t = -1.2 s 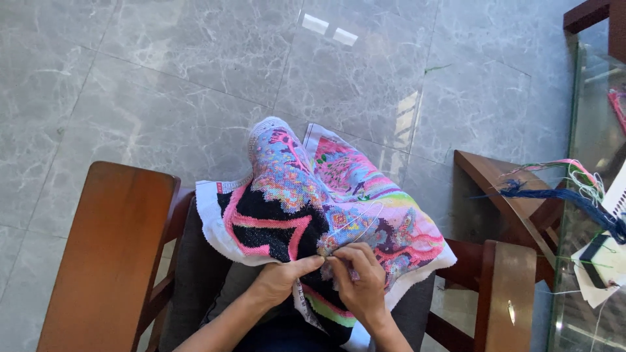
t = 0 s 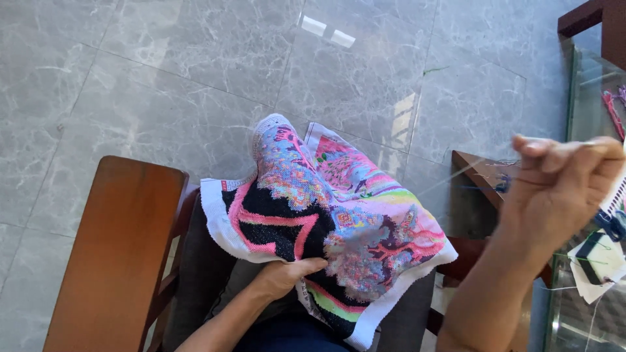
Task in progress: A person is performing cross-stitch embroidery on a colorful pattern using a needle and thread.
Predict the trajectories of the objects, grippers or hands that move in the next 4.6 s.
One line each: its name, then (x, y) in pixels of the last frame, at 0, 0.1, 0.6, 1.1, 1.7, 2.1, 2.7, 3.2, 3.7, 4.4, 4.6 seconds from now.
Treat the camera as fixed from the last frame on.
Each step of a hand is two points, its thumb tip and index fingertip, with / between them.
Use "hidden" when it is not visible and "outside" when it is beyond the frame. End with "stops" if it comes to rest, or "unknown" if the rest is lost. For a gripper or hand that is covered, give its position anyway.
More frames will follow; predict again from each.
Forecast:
needle with white thread: (515, 156) (509, 150) (332, 245) (334, 244) (332, 249) (330, 246) (330, 248) (331, 247) (331, 247) (327, 239) (393, 181)
left hand: (324, 262)/(326, 249) (325, 262)/(328, 248) (323, 248)/(328, 235) (323, 249)/(324, 229) (327, 253)/(325, 226) (324, 241)/(323, 231) (321, 244)/(328, 238) (321, 245)/(326, 238) (324, 246)/(331, 234) (327, 260)/(329, 237) (324, 263)/(327, 252)
right hand: (579, 145)/(575, 150) (575, 151)/(564, 162) (344, 252)/(341, 244) (343, 250)/(339, 242) (337, 251)/(339, 225) (336, 253)/(334, 245) (338, 253)/(335, 244) (339, 252)/(335, 243) (336, 250)/(337, 245) (338, 231)/(333, 239) (431, 160)/(413, 188)

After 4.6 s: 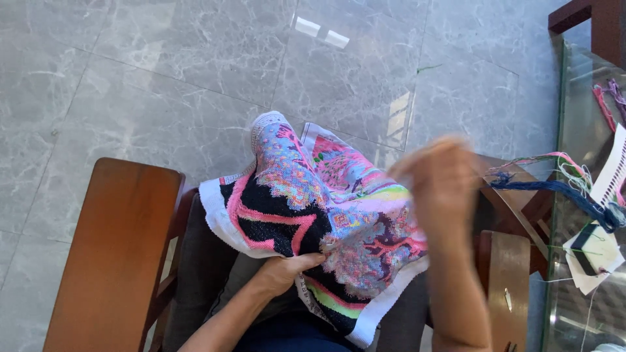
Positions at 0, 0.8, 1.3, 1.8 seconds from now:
needle with white thread: (390, 174) (332, 242) stops
left hand: (324, 259)/(327, 248) (321, 242)/(327, 233) (329, 248)/(331, 234) (328, 252)/(330, 241)
right hand: (427, 153)/(410, 181) (345, 246)/(338, 240) (345, 244)/(340, 233) (346, 242)/(340, 235)

